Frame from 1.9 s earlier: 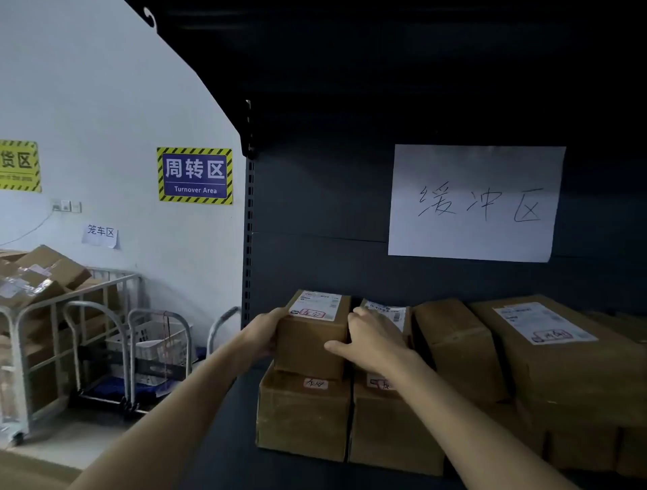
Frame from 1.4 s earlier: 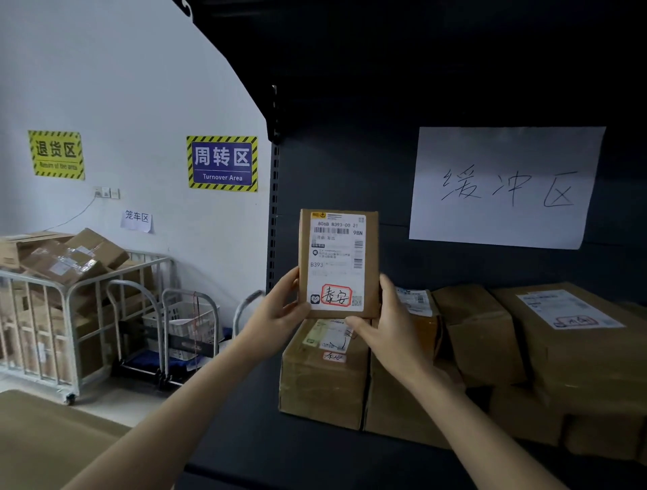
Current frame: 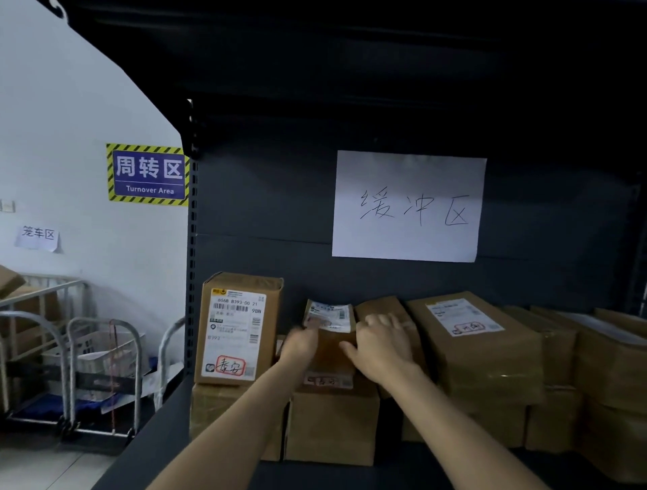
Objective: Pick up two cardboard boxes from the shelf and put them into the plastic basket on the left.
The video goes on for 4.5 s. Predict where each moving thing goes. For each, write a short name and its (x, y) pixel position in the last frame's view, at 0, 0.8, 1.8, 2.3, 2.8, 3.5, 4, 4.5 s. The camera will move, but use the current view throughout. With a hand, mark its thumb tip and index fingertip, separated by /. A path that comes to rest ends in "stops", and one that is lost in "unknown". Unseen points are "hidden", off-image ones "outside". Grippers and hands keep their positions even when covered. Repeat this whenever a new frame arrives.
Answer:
small cardboard box with yellow-logo label: (238, 329) (238, 329) (243, 327) (245, 327) (230, 312) (153, 353) outside hidden
small cardboard box with blue-logo label: (330, 336) (330, 329) (312, 334) (316, 333) (310, 318) (271, 350) (109, 388) hidden
left hand: (313, 317)/(306, 329) (310, 368)/(304, 330) (225, 388)/(225, 335) (220, 376)/(226, 340) (209, 364)/(204, 330) (142, 437)/(119, 378) outside unknown
right hand: (339, 336)/(358, 322) (349, 367)/(359, 335) (309, 383)/(326, 340) (316, 372)/(324, 339) (312, 353)/(320, 323) (265, 396)/(279, 357) (123, 444)/(132, 397) unknown

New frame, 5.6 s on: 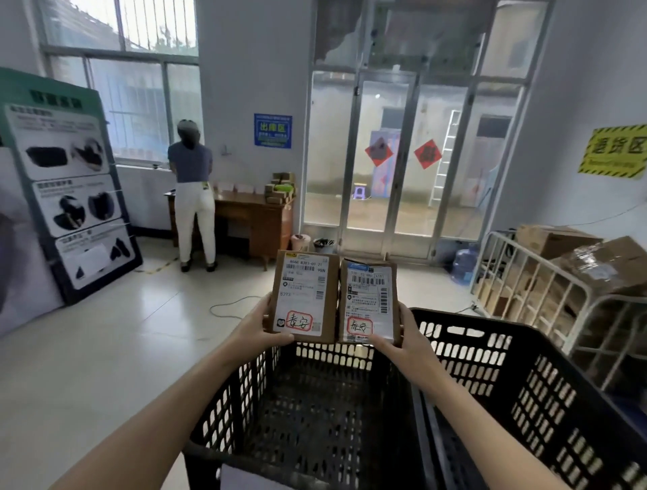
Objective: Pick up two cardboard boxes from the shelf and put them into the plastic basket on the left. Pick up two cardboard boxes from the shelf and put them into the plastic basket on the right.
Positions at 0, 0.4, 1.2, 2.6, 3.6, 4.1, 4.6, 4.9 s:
small cardboard box with yellow-logo label: (304, 296) (304, 330) (304, 357) (303, 358) (303, 358) hidden hidden hidden
small cardboard box with blue-logo label: (368, 301) (352, 337) (339, 368) (338, 369) (338, 369) hidden hidden hidden
left hand: (295, 339)/(288, 293) (301, 362)/(294, 334) (302, 375)/(288, 352) (316, 365)/(308, 333) outside/(460, 421) outside unknown
right hand: (367, 334)/(386, 297) (341, 368)/(362, 339) (330, 385)/(348, 370) (368, 369)/(382, 344) outside unknown

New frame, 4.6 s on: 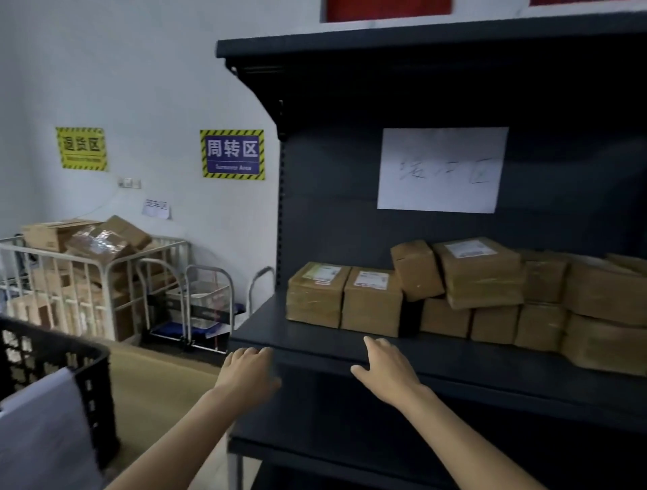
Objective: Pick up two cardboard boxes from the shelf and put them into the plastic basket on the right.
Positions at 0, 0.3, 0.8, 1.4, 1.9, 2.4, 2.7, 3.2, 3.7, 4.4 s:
small cardboard box with green-edged label: (417, 270) (417, 270) (417, 270) (419, 272) (398, 247) (397, 251) (387, 252) (372, 254) stops
large flat cardboard box with white label: (478, 271) (478, 271) (478, 271) (478, 271) (478, 271) (478, 271) (478, 271) (478, 271) (471, 275) (470, 246)
left hand: (278, 376)/(270, 352) (344, 359)/(332, 334) (398, 291)/(380, 269) (441, 249)/(397, 251) (380, 247)/(375, 254) (380, 273)/(375, 260) (367, 276)/(368, 253) (355, 277)/(338, 255) (415, 273)/(408, 265) (447, 275)/(446, 250)
right hand: (352, 362)/(363, 337) (416, 350)/(427, 322) (455, 317)/(468, 291) (450, 297)/(459, 277) (426, 281)/(431, 265) (409, 273)/(411, 260) (399, 277)/(402, 259) (391, 281)/(400, 259) (485, 251)/(492, 235) (493, 276)/(498, 263)

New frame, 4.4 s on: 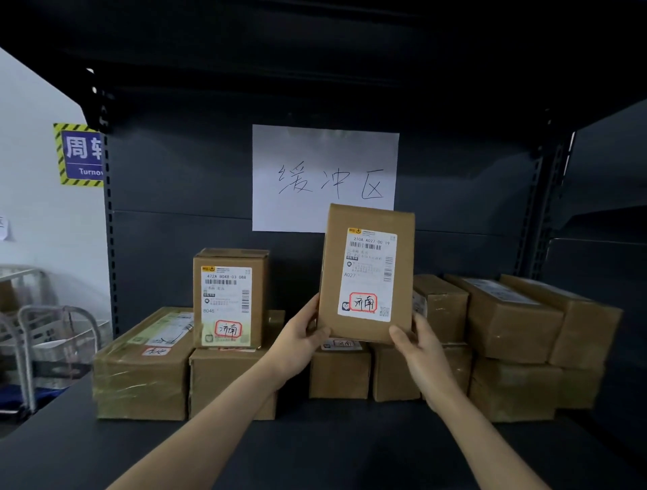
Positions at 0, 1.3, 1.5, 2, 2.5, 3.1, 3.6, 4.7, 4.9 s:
small cardboard box with green-edged label: (231, 299) (229, 299) (238, 295) (237, 287) (232, 285) (116, 305) outside hidden hidden
large flat cardboard box with white label: (367, 274) (321, 291) (320, 290) (316, 276) (318, 271) (233, 277) outside hidden hidden
left hand: (330, 327)/(329, 290) (225, 346)/(203, 307) (228, 343)/(216, 302) (225, 327)/(219, 288) (220, 323)/(208, 283) (98, 361)/(84, 306) outside unknown
right hand: (386, 325)/(392, 304) (315, 336)/(332, 307) (316, 334)/(333, 304) (326, 310)/(338, 288) (337, 301)/(345, 284) (258, 311)/(266, 291) (28, 354)/(55, 321) unknown

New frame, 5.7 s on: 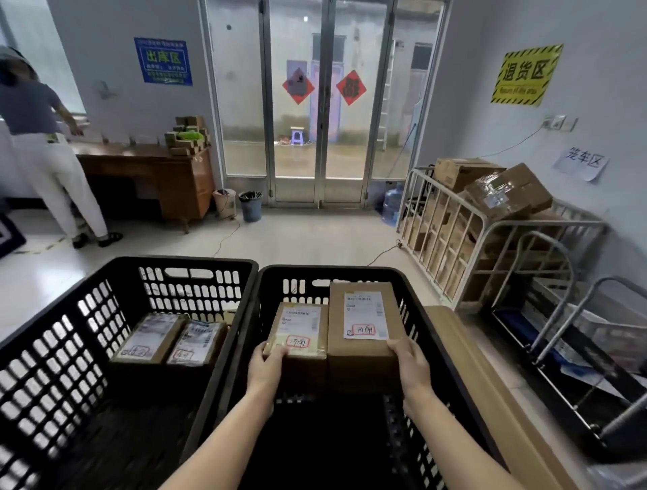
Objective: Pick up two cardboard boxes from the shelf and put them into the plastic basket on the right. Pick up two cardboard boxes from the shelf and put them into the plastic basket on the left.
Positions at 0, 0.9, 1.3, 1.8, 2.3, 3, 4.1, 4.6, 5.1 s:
small cardboard box with green-edged label: (300, 338) (295, 372) (297, 367) (298, 356) (296, 354) (296, 354) (296, 354) (296, 354) hidden
large flat cardboard box with white label: (365, 331) (350, 354) (352, 356) (352, 354) (348, 351) (348, 351) (348, 351) (348, 351) hidden
left hand: (284, 346)/(273, 342) (289, 392)/(273, 376) (288, 389)/(272, 377) (293, 378)/(276, 356) (292, 394)/(290, 354) (312, 386)/(300, 346) outside/(354, 414) outside unknown
right hand: (387, 340)/(393, 332) (366, 378)/(373, 367) (368, 382)/(374, 370) (367, 374)/(385, 358) (349, 383)/(358, 357) (353, 378)/(362, 348) outside/(465, 481) unknown

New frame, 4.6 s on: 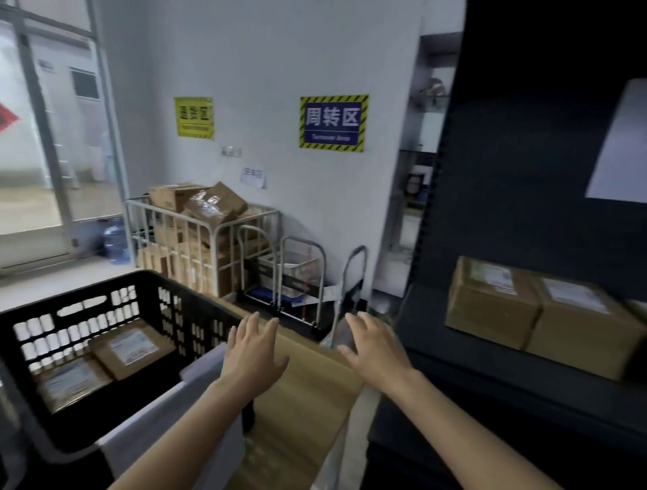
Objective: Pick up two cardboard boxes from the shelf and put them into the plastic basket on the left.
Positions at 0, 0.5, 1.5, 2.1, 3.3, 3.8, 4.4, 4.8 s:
large thick cardboard box with white label: (584, 325) (584, 325) (584, 325) (592, 324) (624, 320) stops
left hand: (291, 347)/(276, 308) (449, 359)/(431, 315) (603, 321)/(576, 303) (579, 300)/(551, 304) outside/(621, 331) outside outside outside
right hand: (337, 340)/(346, 307) (526, 373)/(533, 336) outside outside/(639, 329) outside outside outside outside

